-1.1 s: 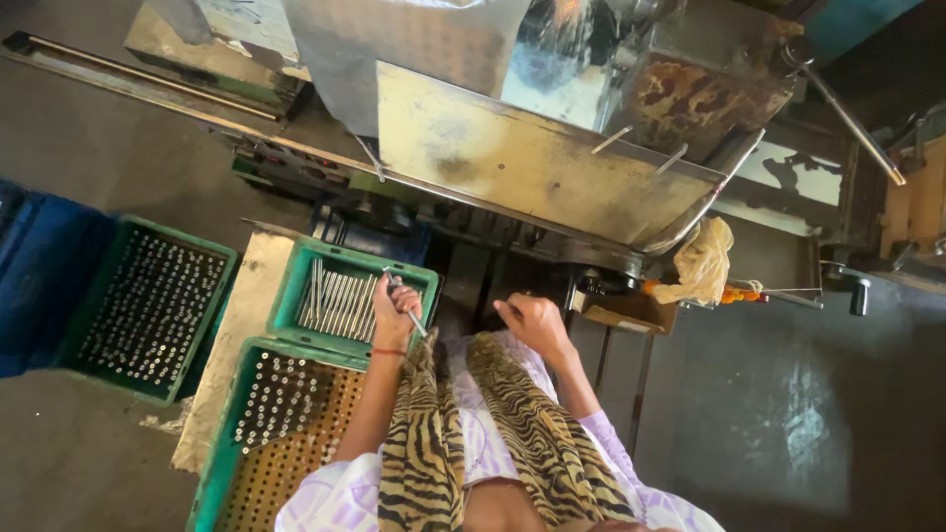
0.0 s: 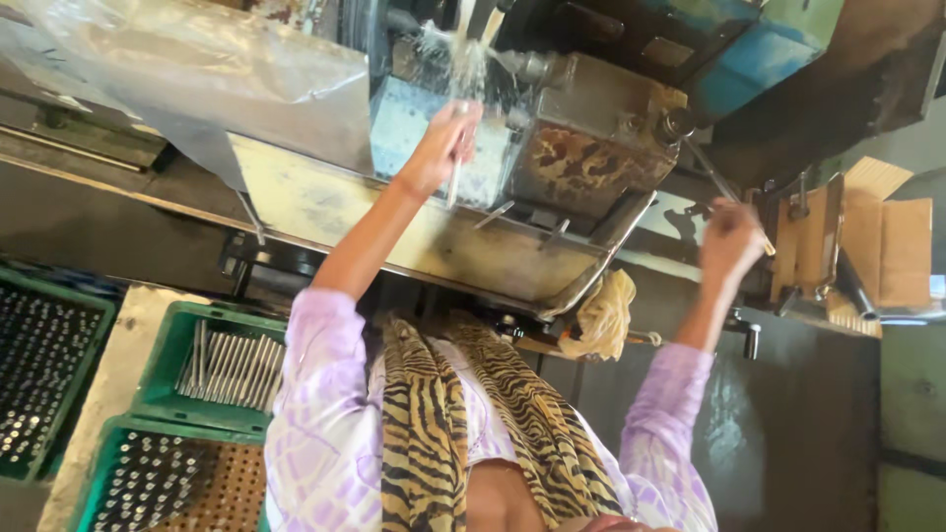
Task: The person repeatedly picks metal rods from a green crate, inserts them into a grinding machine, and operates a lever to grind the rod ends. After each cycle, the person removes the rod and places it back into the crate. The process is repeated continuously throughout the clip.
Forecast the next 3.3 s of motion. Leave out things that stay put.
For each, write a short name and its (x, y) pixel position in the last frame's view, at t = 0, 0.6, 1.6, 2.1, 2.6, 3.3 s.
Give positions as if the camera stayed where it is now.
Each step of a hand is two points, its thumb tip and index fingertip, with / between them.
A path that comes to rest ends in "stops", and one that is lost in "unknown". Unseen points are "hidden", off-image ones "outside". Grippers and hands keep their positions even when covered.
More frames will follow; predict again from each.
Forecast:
steel rod: (457, 155) (472, 93) (482, 75) (495, 44) (466, 40) (464, 38)
steel rod: hidden (469, 45) (473, 60) (480, 45) (451, 47) (450, 47)
long metal lever: (726, 194) (724, 177) (726, 177) (725, 176) (725, 174) (721, 185)
left hand: (480, 108)/(478, 107) (474, 22)/(457, 26) (488, 22)/(473, 18) (502, 12)/(474, 5) (461, 9)/(433, 12) (451, 4)/(426, 10)
right hand: (724, 203)/(721, 204) (773, 194)/(764, 220) (781, 198)/(772, 214) (782, 199)/(769, 222) (781, 200)/(769, 216) (768, 217)/(756, 236)

